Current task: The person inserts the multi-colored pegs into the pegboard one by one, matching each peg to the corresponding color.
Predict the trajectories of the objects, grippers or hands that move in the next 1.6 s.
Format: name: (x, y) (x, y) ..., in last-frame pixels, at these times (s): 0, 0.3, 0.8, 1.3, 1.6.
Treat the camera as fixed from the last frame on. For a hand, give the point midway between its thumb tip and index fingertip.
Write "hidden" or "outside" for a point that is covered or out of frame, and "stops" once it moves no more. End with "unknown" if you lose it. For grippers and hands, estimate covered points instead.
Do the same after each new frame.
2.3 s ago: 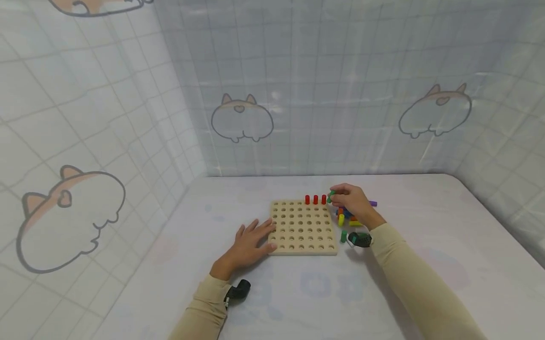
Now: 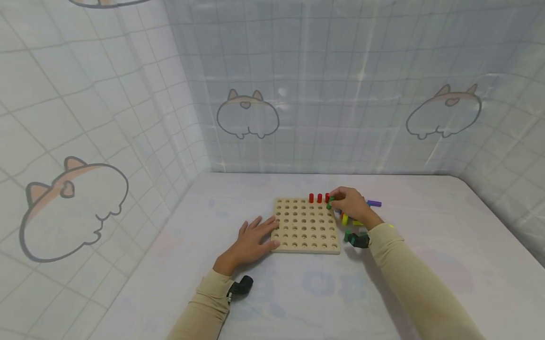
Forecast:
right hand: (323, 201) (322, 201) (328, 197) (341, 201) (346, 211)

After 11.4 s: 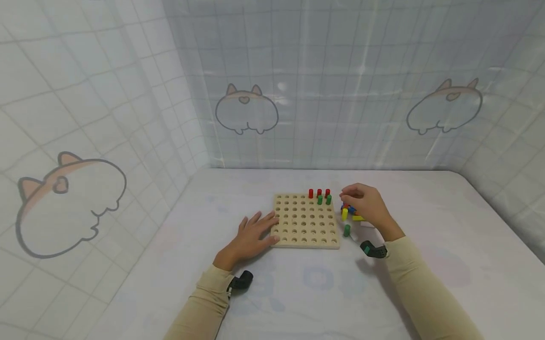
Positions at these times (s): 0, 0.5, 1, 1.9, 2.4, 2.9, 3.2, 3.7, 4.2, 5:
green peg: (347, 230) (347, 230) (347, 230) (346, 229) (350, 223) (351, 222) (352, 221) (353, 219) (351, 210) (340, 191)
right hand: (334, 196) (343, 209) (343, 222) (340, 229) (343, 219) (344, 218) (345, 216) (346, 214) (345, 207) (332, 188)

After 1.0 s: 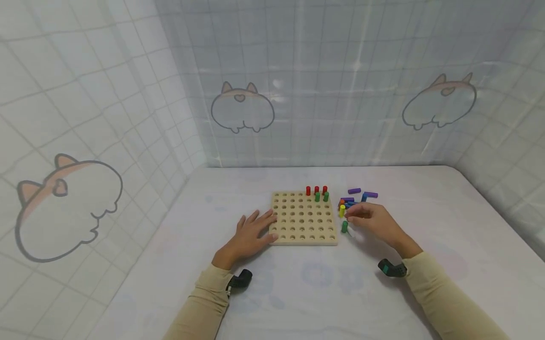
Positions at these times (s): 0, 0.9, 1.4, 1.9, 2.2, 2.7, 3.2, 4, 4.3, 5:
green peg: (344, 227) (344, 225) (348, 219) (348, 218) (350, 218) (351, 215) (348, 206) (337, 188) (332, 184) (321, 186)
right hand: (340, 218) (337, 226) (341, 215) (341, 215) (343, 212) (344, 210) (343, 204) (329, 185) (325, 182) (313, 184)

